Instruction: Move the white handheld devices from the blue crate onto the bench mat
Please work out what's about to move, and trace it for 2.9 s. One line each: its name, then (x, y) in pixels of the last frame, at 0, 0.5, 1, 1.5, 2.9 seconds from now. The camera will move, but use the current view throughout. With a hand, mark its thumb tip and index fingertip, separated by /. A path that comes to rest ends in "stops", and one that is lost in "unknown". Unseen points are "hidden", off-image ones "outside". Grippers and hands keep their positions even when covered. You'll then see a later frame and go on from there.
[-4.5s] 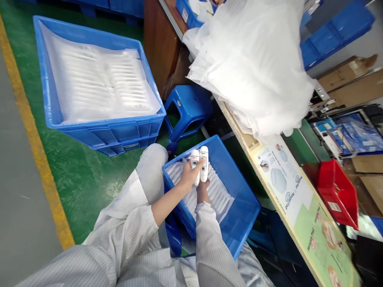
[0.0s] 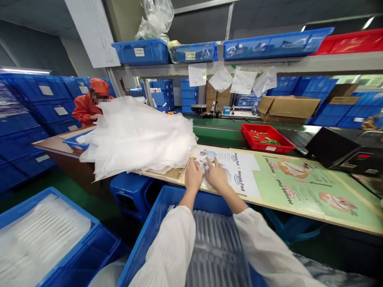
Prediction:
white handheld device: (205, 166) (249, 169) (299, 173) hidden hidden
white handheld device: (211, 163) (257, 170) (311, 177) hidden hidden
white handheld device: hidden hidden hidden (185, 218) (214, 268)
left hand: (196, 165)/(198, 159) (200, 167)/(202, 168) (197, 202)/(200, 200) (183, 225)/(182, 215) (212, 247)/(215, 245)

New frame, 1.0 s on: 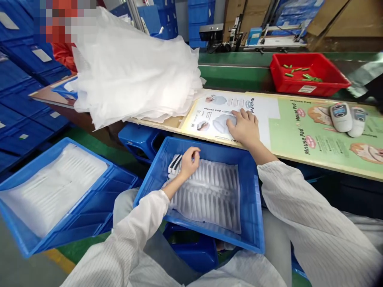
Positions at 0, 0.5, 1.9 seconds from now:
white handheld device: hidden (187, 164) (208, 198)
left hand: (196, 150)/(200, 149) (185, 169)/(184, 161) (208, 185)/(211, 184)
right hand: (228, 120)/(232, 113) (229, 119)/(234, 113) (210, 184)/(213, 182)

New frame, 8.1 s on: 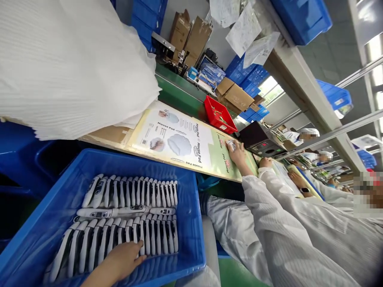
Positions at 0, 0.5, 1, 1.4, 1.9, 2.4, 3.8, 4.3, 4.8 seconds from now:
blue plastic crate: (114, 223) (114, 223) (160, 209) (156, 209) (169, 207) hidden (189, 248) (185, 221) (164, 207)
white handheld device: (232, 145) (252, 148) (249, 154) (249, 154) (249, 154) (249, 154) (249, 154) (249, 154) hidden
white handheld device: (237, 144) (245, 150) (254, 156) (254, 156) (254, 156) (254, 156) (254, 156) (254, 156) hidden
right hand: (231, 143)/(237, 140) (253, 151)/(264, 147) (235, 166)/(234, 164) outside outside outside outside/(239, 284) unknown

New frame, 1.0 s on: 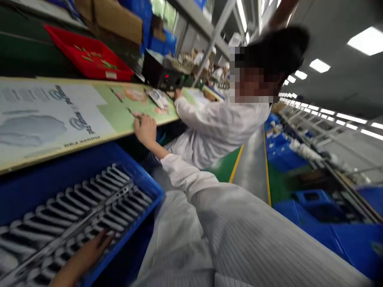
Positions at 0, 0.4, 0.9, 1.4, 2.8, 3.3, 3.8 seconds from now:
blue plastic crate: (75, 215) (75, 217) (94, 202) hidden (110, 217) (109, 200) (91, 207)
left hand: (116, 224)/(115, 225) (124, 238)/(119, 242) (136, 222)/(123, 232) unknown
right hand: (134, 119)/(137, 117) (206, 212)/(205, 221) (196, 219)/(198, 221) (195, 198)/(195, 196) (196, 185)/(193, 187) unknown

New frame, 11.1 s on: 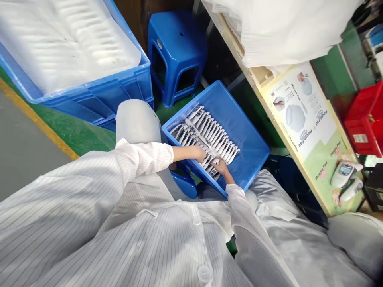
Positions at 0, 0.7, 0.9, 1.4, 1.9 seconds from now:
white handheld device: hidden (218, 146) (217, 147) (214, 147) (248, 154)
white handheld device: (214, 163) (213, 159) (220, 154) (218, 155) (247, 162)
left hand: (205, 164)/(204, 161) (224, 143)/(222, 144) (222, 146)/(218, 146) (222, 151)/(221, 147) (220, 173)/(233, 147)
right hand: (211, 162)/(213, 160) (223, 147)/(223, 141) (227, 149)/(232, 143) (223, 149)/(221, 144) (241, 153)/(245, 151)

